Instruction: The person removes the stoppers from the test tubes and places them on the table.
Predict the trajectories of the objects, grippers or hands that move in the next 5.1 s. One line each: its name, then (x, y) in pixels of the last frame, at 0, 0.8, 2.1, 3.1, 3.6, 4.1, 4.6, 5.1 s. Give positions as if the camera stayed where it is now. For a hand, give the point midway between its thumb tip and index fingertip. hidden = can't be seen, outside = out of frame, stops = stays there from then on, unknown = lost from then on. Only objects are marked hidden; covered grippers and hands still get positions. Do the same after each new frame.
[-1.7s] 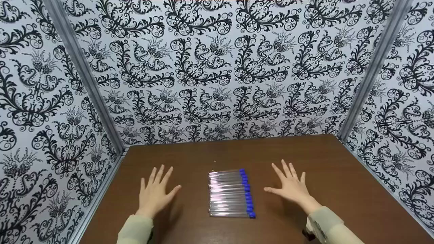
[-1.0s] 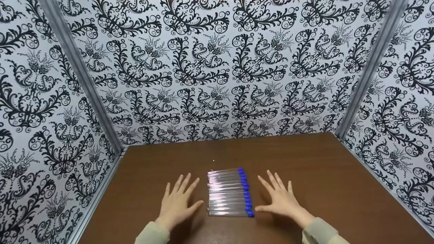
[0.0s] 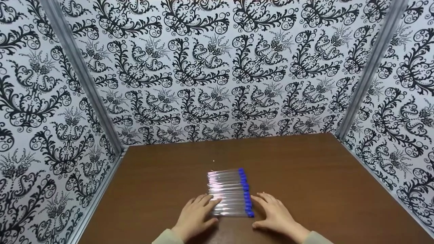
clear test tube: (229, 215) (229, 215) (230, 219) (231, 203) (231, 196) (231, 193) (231, 190) (231, 188)
blue stopper: (251, 215) (251, 216) (251, 217) (254, 200) (253, 193) (252, 191) (252, 187) (252, 186)
left hand: (220, 211) (218, 216) (215, 220) (216, 208) (217, 196) (217, 195) (218, 192) (217, 189)
right hand: (254, 212) (254, 218) (255, 220) (257, 202) (253, 196) (253, 192) (253, 189) (253, 187)

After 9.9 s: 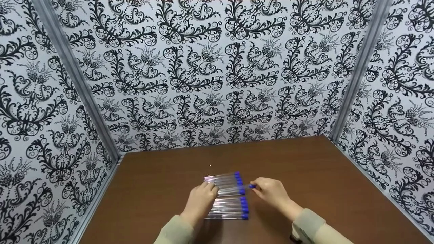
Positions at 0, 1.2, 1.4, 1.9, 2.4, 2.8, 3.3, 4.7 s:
clear test tube: (229, 190) (228, 191) (228, 191) (226, 192) (226, 201) (228, 209) (229, 216) (233, 224)
blue stopper: (252, 186) (252, 187) (252, 187) (260, 185) (265, 189) (269, 192) (275, 197) (276, 200)
left hand: (216, 194) (217, 194) (217, 194) (214, 198) (213, 209) (216, 215) (218, 218) (218, 226)
right hand: (253, 189) (254, 190) (254, 189) (262, 188) (265, 192) (270, 195) (275, 200) (276, 204)

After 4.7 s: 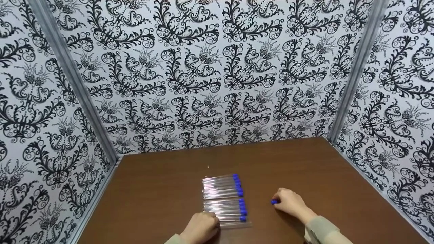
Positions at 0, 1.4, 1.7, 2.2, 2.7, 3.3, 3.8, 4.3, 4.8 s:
clear test tube: (224, 220) (224, 220) (224, 220) (224, 220) (223, 219) (223, 219) (224, 214) (225, 203) (224, 192)
blue stopper: (243, 219) (243, 219) (243, 219) (243, 219) (242, 217) (242, 217) (245, 211) (246, 200) (246, 189)
left hand: (216, 228) (209, 223) (202, 222) (202, 220) (203, 220) (202, 219) (205, 214) (205, 209) (208, 197)
right hand: (274, 206) (268, 199) (258, 207) (248, 217) (245, 219) (244, 219) (247, 213) (248, 202) (247, 193)

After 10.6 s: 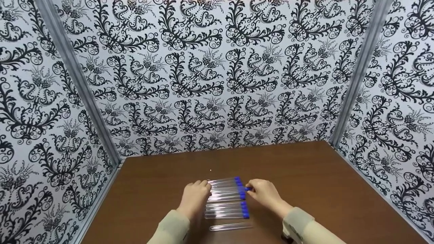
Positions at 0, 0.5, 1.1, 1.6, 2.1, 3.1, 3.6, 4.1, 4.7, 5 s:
clear test tube: (227, 191) (227, 189) (227, 191) (227, 193) (227, 198) (232, 217) (232, 219) stops
blue stopper: (248, 189) (248, 187) (249, 189) (252, 188) (261, 187) (270, 191) (271, 194) (271, 196) (272, 194) hidden
left hand: (210, 193) (210, 195) (211, 195) (209, 195) (212, 202) (218, 221) (218, 223) (217, 224) stops
right hand: (249, 191) (249, 189) (250, 191) (254, 190) (262, 188) (270, 194) (271, 196) (271, 199) (268, 196) (258, 204)

